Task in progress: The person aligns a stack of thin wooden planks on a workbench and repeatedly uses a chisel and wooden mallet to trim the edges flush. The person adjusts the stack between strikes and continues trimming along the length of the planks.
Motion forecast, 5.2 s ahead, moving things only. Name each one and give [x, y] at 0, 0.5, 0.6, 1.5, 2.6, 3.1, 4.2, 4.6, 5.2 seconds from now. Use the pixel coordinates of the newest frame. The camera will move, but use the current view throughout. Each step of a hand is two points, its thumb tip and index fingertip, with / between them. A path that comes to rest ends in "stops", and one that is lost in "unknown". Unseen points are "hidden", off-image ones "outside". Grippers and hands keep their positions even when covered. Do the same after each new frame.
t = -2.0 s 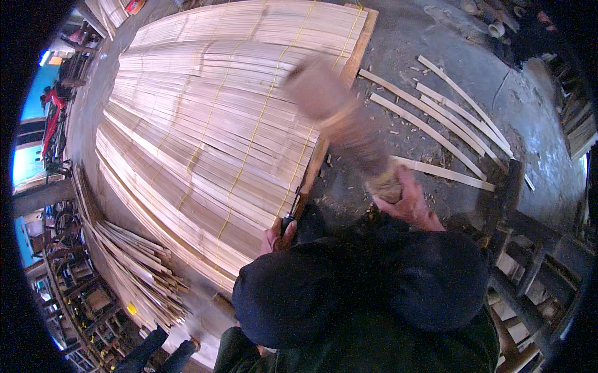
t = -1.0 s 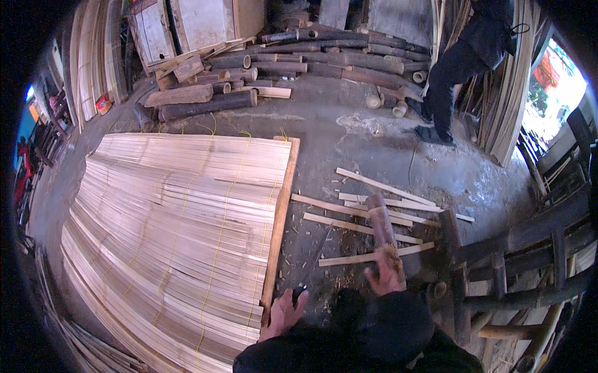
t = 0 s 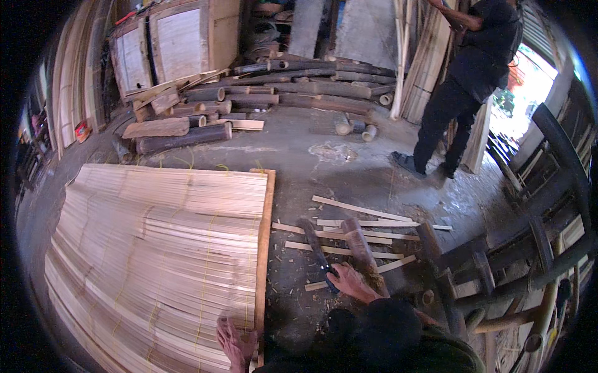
mat of thin bamboo slats tied with yellow string: [159, 256] [159, 256] [159, 256] [159, 256] [163, 254] [155, 258] [165, 262] [168, 260] [170, 250]
left hand: [253, 336]/[228, 319] [248, 341]/[225, 325] [244, 346]/[221, 331] [241, 352]/[225, 341] [234, 368]/[214, 360] [234, 367]/[213, 359] [239, 369]/[217, 360] [236, 369]/[215, 360] [236, 362]/[215, 355]
right hand: [328, 274]/[334, 268] [297, 258]/[299, 253] [292, 251]/[295, 248] [281, 245]/[283, 248] [260, 241]/[266, 239] [251, 245]/[254, 246] [263, 198]/[265, 203] [254, 205]/[260, 219] [249, 228]/[259, 247]

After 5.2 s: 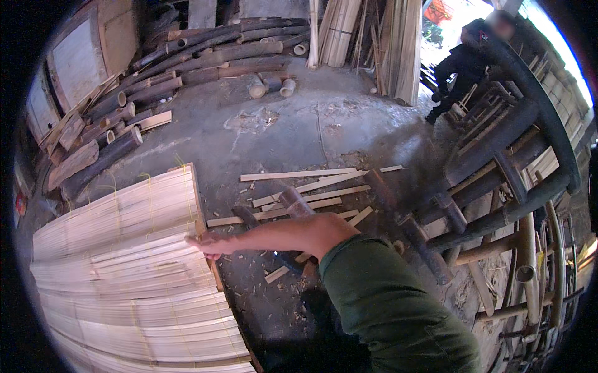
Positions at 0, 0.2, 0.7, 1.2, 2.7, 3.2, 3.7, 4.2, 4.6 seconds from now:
mat of thin bamboo slats tied with yellow string: [126, 294] [127, 306] [135, 312] [132, 304] [127, 298] [129, 298] [130, 296] [129, 307] [130, 295]
right hand: [185, 238]/[203, 253] [187, 218]/[197, 242] [191, 209]/[201, 230] [188, 171]/[192, 189] [190, 216]/[198, 210] [194, 217]/[200, 210] [194, 219]/[201, 211] [191, 218]/[191, 219] [189, 206]/[198, 209]

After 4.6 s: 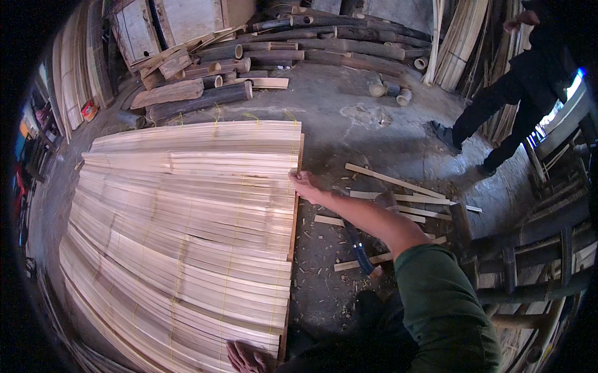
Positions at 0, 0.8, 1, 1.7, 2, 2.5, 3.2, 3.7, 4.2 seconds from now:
bamboo log mallet: [387, 203] [387, 203] [387, 203] [387, 203] [387, 203] [387, 203] [387, 203] [387, 203] [396, 235]
long black-handled knife: [353, 236] [353, 236] [353, 236] [353, 236] [353, 236] [353, 236] [352, 232] [275, 255] [285, 263]
mat of thin bamboo slats tied with yellow string: [185, 231] [181, 231] [183, 230] [188, 239] [187, 233] [185, 252] stops
left hand: [257, 351]/[236, 343] [255, 351]/[236, 344] [258, 352]/[238, 345] [266, 343]/[238, 334] [275, 317]/[249, 303] [273, 328]/[249, 314] [282, 325]/[266, 314] [299, 283]/[298, 285] [292, 288]/[284, 297]
right hand: [287, 173]/[293, 179] [280, 175]/[290, 184] [280, 176]/[287, 186] [281, 154]/[289, 159] [279, 142]/[293, 149] [318, 197]/[321, 194] [357, 265]/[365, 244] [337, 295]/[332, 271] [399, 269]/[418, 247]

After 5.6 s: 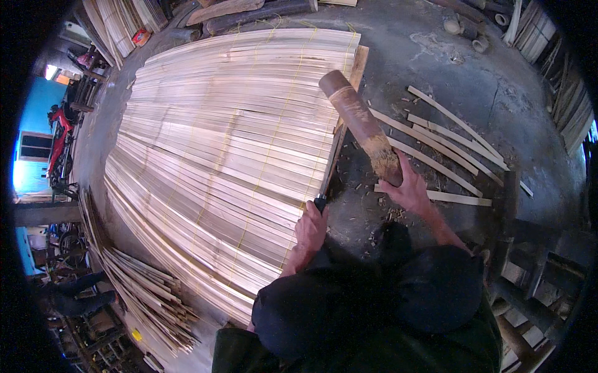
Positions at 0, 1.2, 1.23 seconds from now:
bamboo log mallet: [362, 127] [369, 133] [373, 133]
left hand: [328, 205]/[313, 210] [322, 217]/[307, 219] [322, 218]/[308, 220]

